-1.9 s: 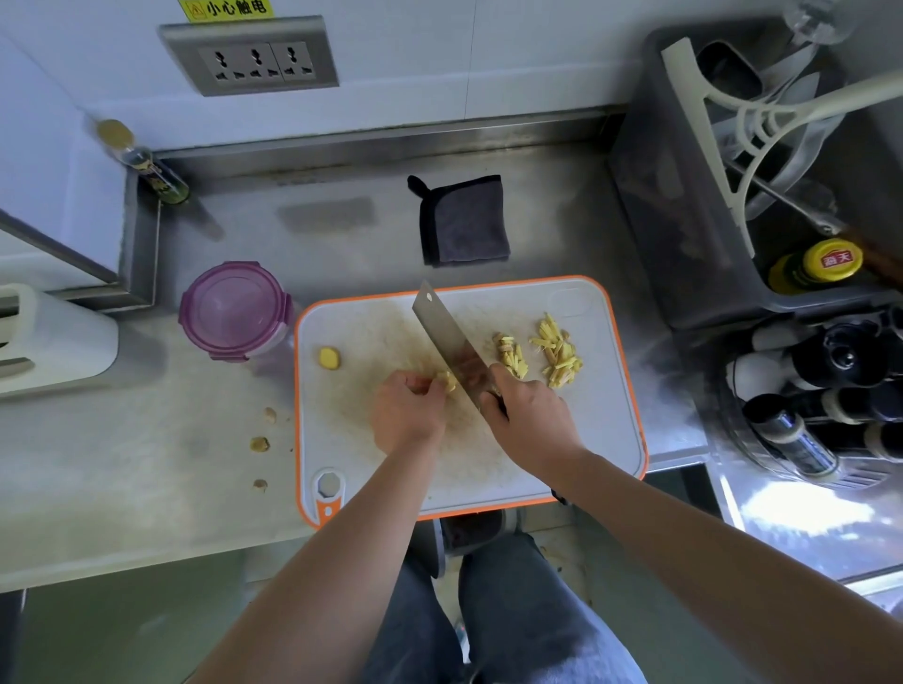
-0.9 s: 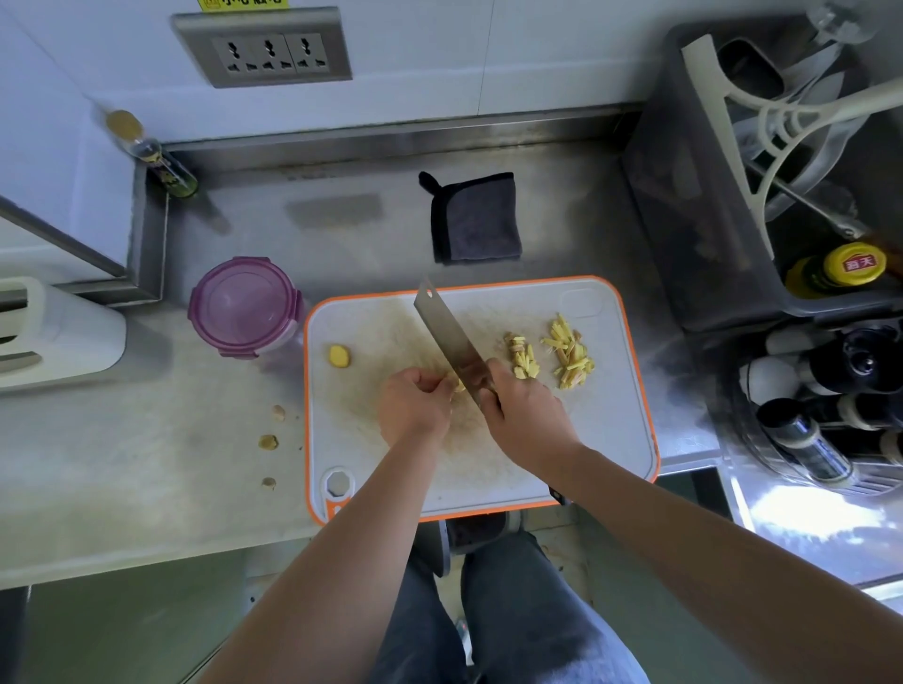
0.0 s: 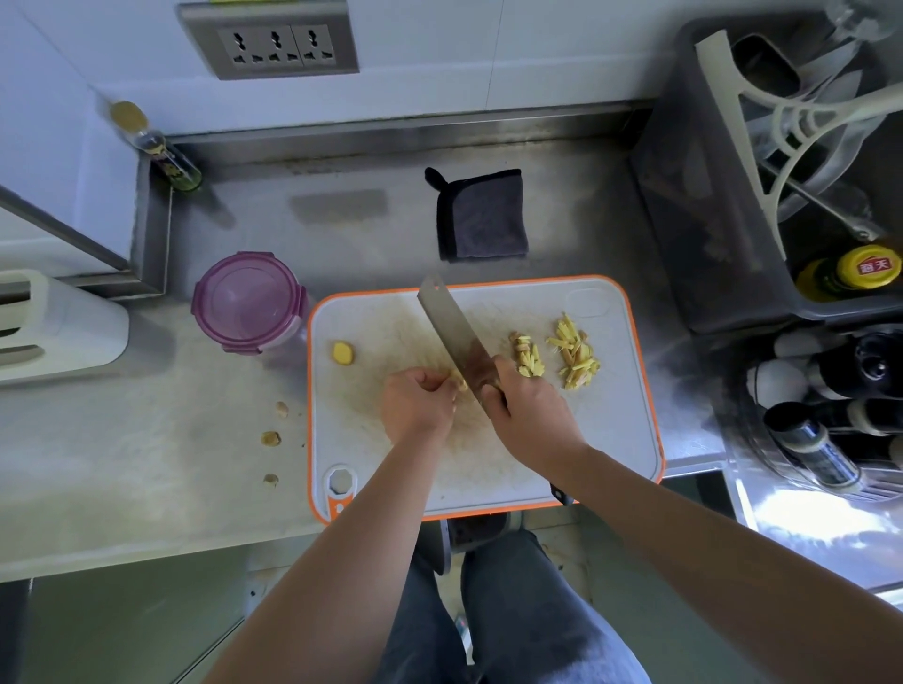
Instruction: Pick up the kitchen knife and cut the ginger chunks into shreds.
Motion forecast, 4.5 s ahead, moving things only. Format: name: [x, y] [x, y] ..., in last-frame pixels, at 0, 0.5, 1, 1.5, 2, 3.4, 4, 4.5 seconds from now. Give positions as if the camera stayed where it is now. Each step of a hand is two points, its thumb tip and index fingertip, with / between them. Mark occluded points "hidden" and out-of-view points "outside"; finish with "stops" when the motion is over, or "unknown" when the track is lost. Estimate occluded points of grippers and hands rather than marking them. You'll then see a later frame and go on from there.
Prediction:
kitchen knife with black handle: [463, 344] [464, 356] [453, 347] [443, 325] [466, 347] [456, 347] [446, 352] [471, 327]
right hand: [491, 380]/[491, 374] [490, 395]/[491, 385] [481, 384]/[479, 373] [467, 360]/[469, 348] [492, 383]/[492, 376] [482, 383]/[486, 379] [478, 391]/[474, 380] [486, 358]/[490, 362]

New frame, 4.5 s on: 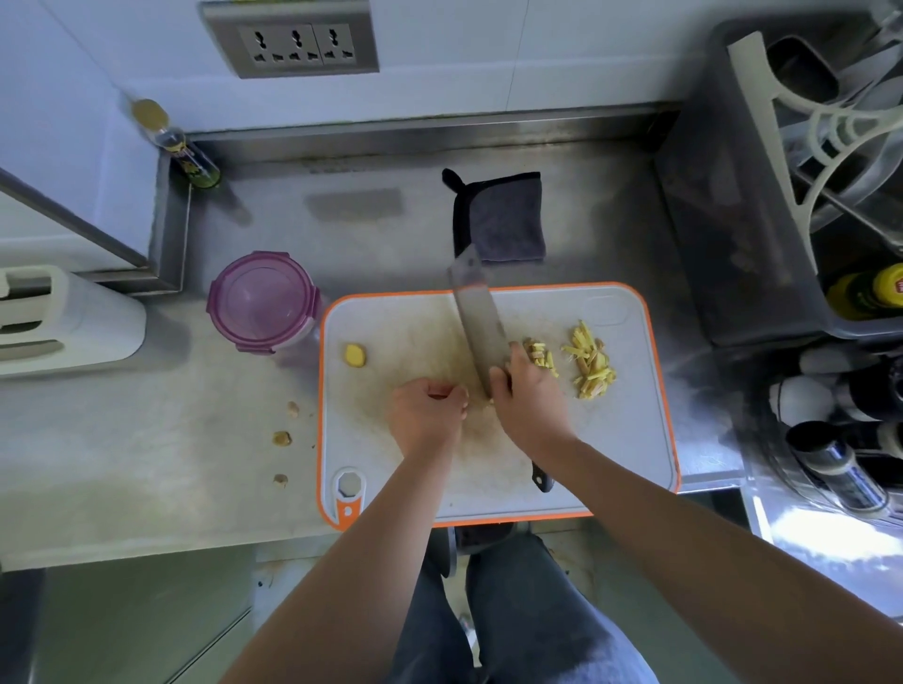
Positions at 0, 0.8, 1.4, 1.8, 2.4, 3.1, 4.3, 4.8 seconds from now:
kitchen knife with black handle: [485, 333] [472, 358] [464, 357] [456, 357] [476, 345] [554, 348] [484, 343] [499, 366]
ginger chunk: [354, 355] [354, 355] [354, 355] [354, 355] [354, 355] [354, 355] [378, 355] [459, 393]
left hand: [464, 386]/[468, 391] [462, 389]/[469, 396] [462, 385]/[467, 391] [457, 388]/[466, 395] [459, 384]/[463, 397] [425, 407]/[427, 398] [378, 352]/[373, 351] [466, 390]/[451, 391]
right hand: [500, 365]/[503, 369] [493, 398]/[496, 390] [493, 395]/[494, 387] [487, 396]/[489, 392] [492, 377]/[496, 371] [563, 377]/[563, 383] [500, 372]/[502, 368] [523, 401]/[522, 394]

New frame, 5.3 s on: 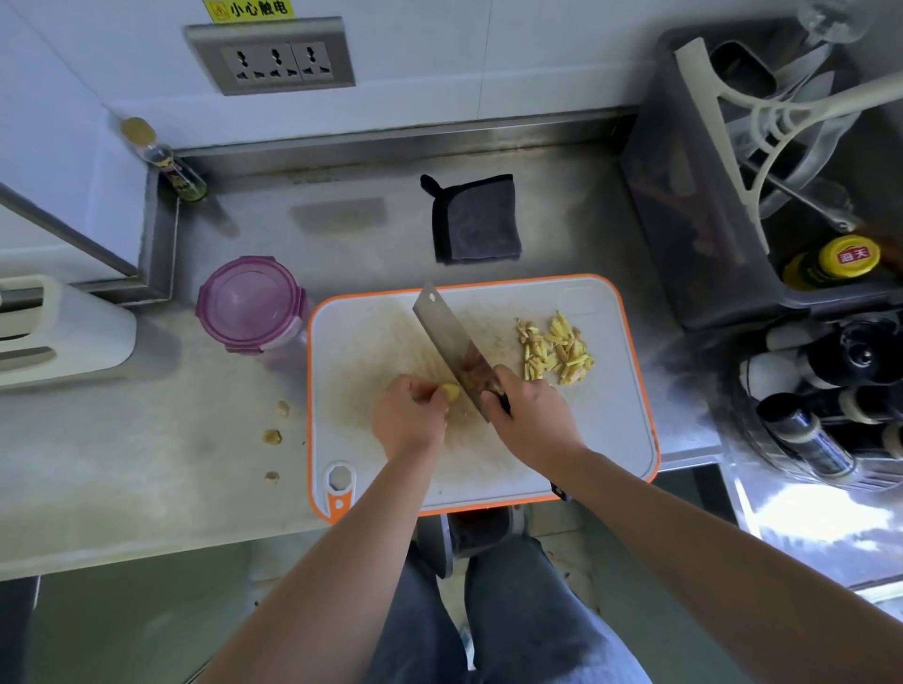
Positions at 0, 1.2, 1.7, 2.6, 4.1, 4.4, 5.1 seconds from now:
kitchen knife with black handle: [461, 357] [452, 345] [439, 354] [440, 355] [445, 344] [435, 356] [440, 347]
right hand: [491, 386]/[495, 386] [479, 376]/[481, 379] [469, 388]/[470, 376] [470, 388]/[473, 383] [469, 376]/[475, 380] [467, 391]/[469, 380] [465, 379]/[470, 380]

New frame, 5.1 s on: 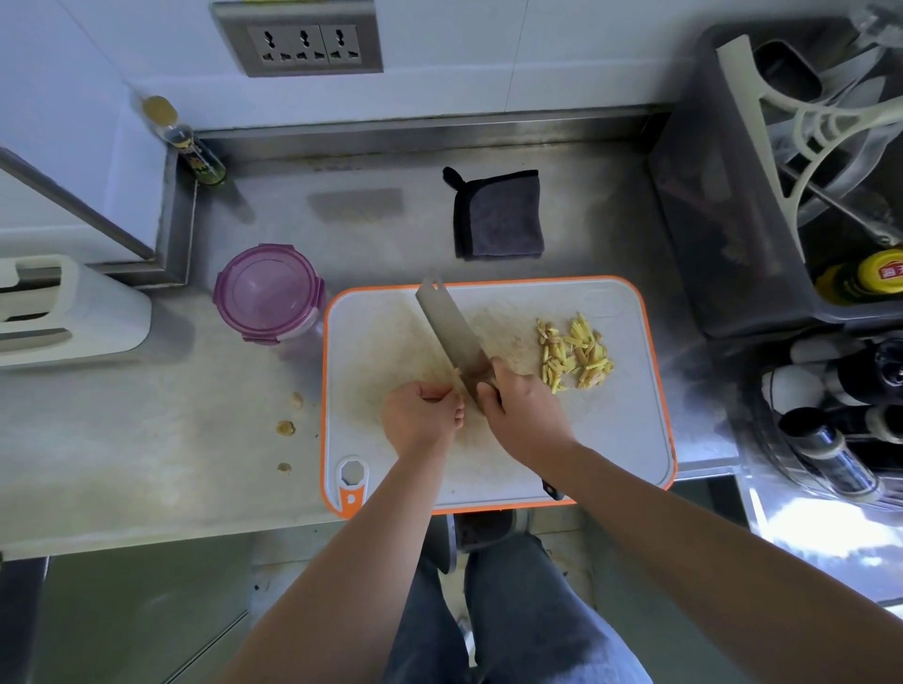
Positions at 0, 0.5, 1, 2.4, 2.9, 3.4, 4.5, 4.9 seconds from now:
kitchen knife with black handle: [459, 346] [452, 354] [447, 351] [605, 340] [524, 332] [512, 362] [504, 371] [514, 384]
left hand: [458, 395]/[459, 395] [454, 395]/[460, 394] [455, 394]/[461, 393] [489, 384]/[495, 383] [542, 341]/[539, 358] [497, 350]/[504, 362] [479, 359]/[490, 377] [492, 356]/[506, 380]
right hand: [484, 379]/[488, 380] [484, 392]/[487, 383] [480, 389]/[484, 383] [612, 375]/[613, 366] [555, 407]/[552, 364] [572, 385]/[553, 342] [556, 382]/[548, 341] [549, 364]/[542, 318]

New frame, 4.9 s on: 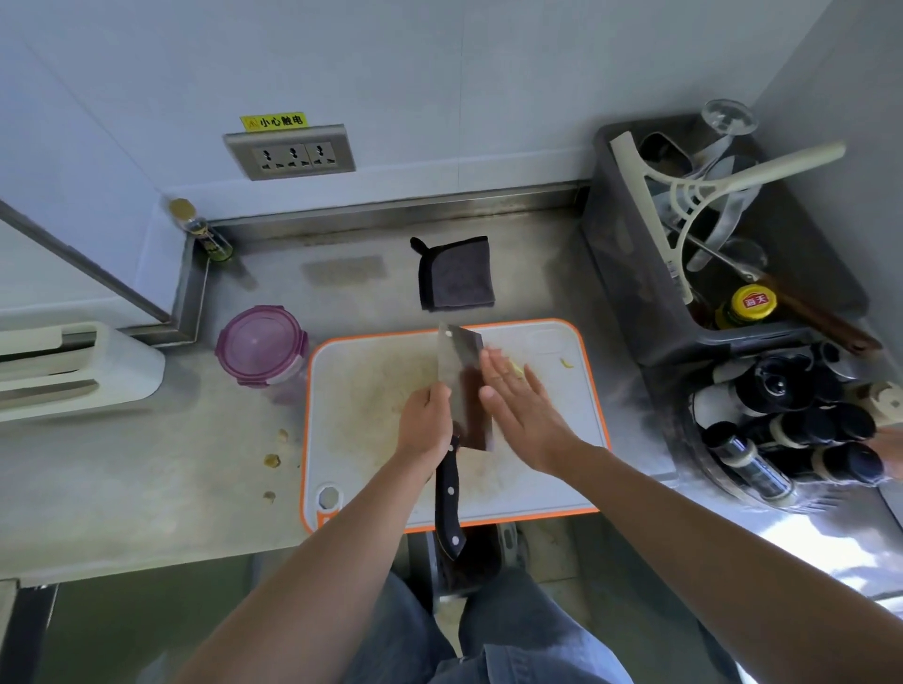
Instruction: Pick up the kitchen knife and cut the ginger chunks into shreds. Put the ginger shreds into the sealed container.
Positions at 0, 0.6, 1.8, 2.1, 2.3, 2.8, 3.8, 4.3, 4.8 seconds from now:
kitchen knife with black handle: [460, 409] [451, 399] [449, 397] [441, 391] [425, 392] [450, 360] [204, 455] [221, 428] [217, 435]
pile of ginger shreds: [511, 369] [497, 395] [496, 403] stops
left hand: [441, 386]/[452, 406] [444, 385]/[439, 407] [443, 414]/[399, 420] [430, 413]/[388, 425] [408, 422]/[367, 442] [414, 395]/[417, 433] [196, 497]/[190, 506] [231, 487]/[202, 489] [256, 352]/[269, 376]
right hand: [485, 390]/[483, 353] [503, 366]/[502, 353] [490, 380]/[492, 353] [437, 408]/[433, 371] [490, 369]/[505, 338] [488, 340]/[447, 355] [381, 427]/[379, 392] [392, 433]/[379, 391] [401, 414]/[384, 398]

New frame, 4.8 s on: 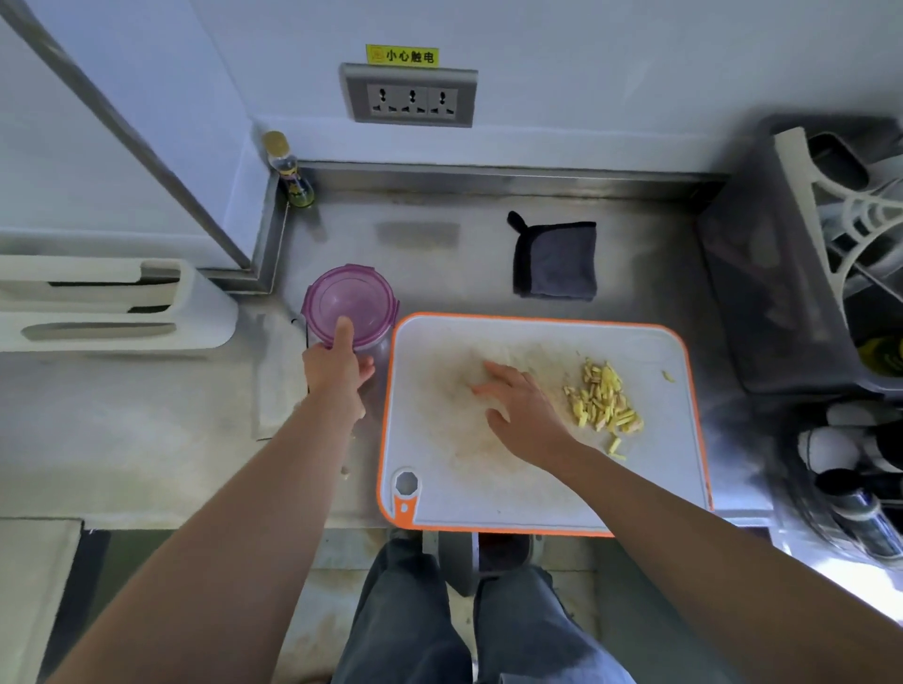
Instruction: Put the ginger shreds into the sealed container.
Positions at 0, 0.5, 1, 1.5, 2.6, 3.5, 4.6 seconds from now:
round container with purple lid: [350, 309] [444, 320] [557, 370] [581, 400] [616, 417] [618, 430] [572, 394]
left hand: [345, 318]/[355, 346] [426, 334]/[407, 345] [552, 380]/[529, 386] [573, 395]/[561, 395] [631, 429]/[593, 411] [623, 433]/[599, 409] [536, 358]/[585, 363]
right hand: [491, 407]/[471, 386] [506, 332]/[504, 334] [582, 349]/[593, 371] [632, 353]/[619, 371] [666, 385]/[650, 402] [664, 396]/[647, 407] [591, 412]/[583, 365]

